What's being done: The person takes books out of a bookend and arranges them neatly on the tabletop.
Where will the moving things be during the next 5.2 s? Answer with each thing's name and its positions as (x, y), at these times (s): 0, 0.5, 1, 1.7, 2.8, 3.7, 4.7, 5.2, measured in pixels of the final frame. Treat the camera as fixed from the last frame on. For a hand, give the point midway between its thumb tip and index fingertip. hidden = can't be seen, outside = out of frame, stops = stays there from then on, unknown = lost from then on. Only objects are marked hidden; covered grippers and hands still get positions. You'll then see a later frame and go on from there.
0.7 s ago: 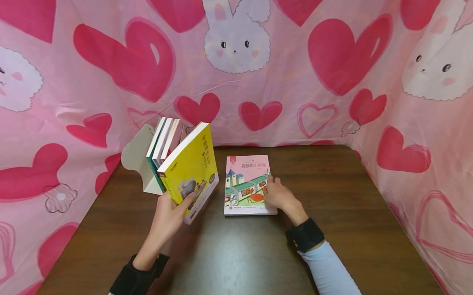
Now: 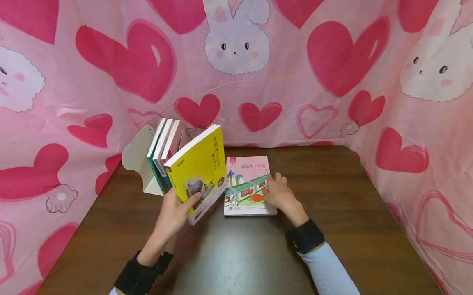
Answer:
yellow book: (199, 174) (203, 173) (204, 173) (206, 174) (207, 170) (212, 166) (223, 171) (226, 171)
left hand: (198, 186) (201, 185) (202, 184) (203, 184) (189, 173) (192, 172) (201, 176) (205, 174)
right hand: (265, 185) (246, 169) (233, 168) (229, 169) (230, 168) (237, 166) (242, 167) (245, 168)

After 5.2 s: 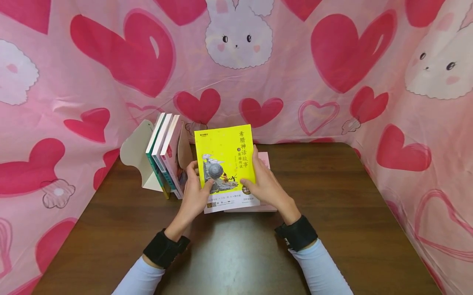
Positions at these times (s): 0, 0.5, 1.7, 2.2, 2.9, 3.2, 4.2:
yellow book: (227, 168) (230, 170) (240, 172) (243, 174) (246, 175) stops
left hand: (205, 171) (210, 175) (219, 175) (221, 175) (226, 178) stops
right hand: (245, 165) (248, 166) (256, 169) (256, 171) (259, 174) (262, 175) (265, 176)

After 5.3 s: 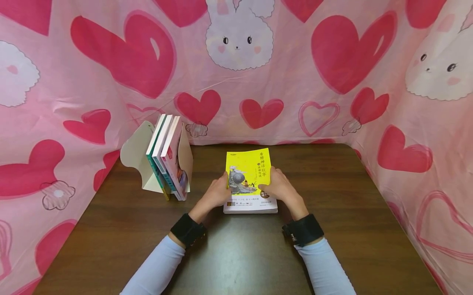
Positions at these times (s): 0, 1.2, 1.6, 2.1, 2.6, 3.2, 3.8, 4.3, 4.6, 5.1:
left hand: (231, 182) (231, 182) (231, 182) (232, 186) (233, 197) (222, 200) (197, 195) (174, 199) (159, 189) (160, 177)

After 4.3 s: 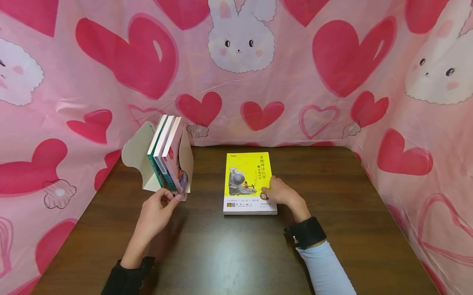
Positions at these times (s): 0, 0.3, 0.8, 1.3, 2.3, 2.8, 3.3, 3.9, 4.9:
left hand: (174, 199) (160, 189) (161, 177) (161, 174) (163, 169) (163, 172) (162, 171) (159, 172) (155, 177)

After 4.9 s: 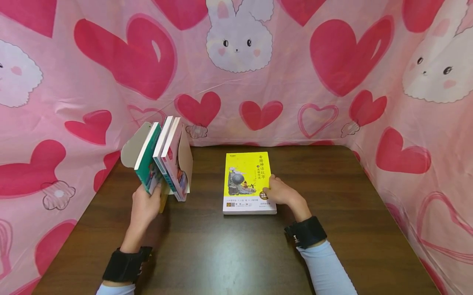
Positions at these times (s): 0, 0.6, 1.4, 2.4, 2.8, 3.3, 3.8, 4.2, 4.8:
green illustrated book with yellow band: (150, 165) (147, 169) (145, 173) (144, 182) (145, 186) (146, 192) (150, 196) (155, 198) (167, 197)
left hand: (154, 178) (150, 183) (147, 188) (147, 198) (148, 203) (146, 212) (150, 218) (155, 218) (167, 218)

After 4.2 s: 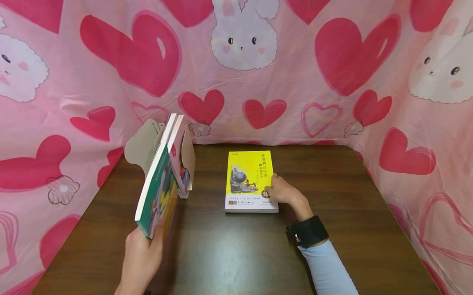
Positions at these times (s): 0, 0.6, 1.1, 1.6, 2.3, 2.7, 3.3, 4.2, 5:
green illustrated book with yellow band: (158, 195) (170, 194) (177, 190) (182, 184) (186, 178) (189, 177) (193, 174) (202, 172) (207, 171)
left hand: (158, 215) (170, 215) (176, 210) (179, 204) (181, 195) (183, 193) (186, 188) (195, 183) (200, 181)
right hand: (268, 185) (268, 186) (268, 185) (269, 184) (269, 175) (265, 173) (254, 169) (234, 170) (235, 169)

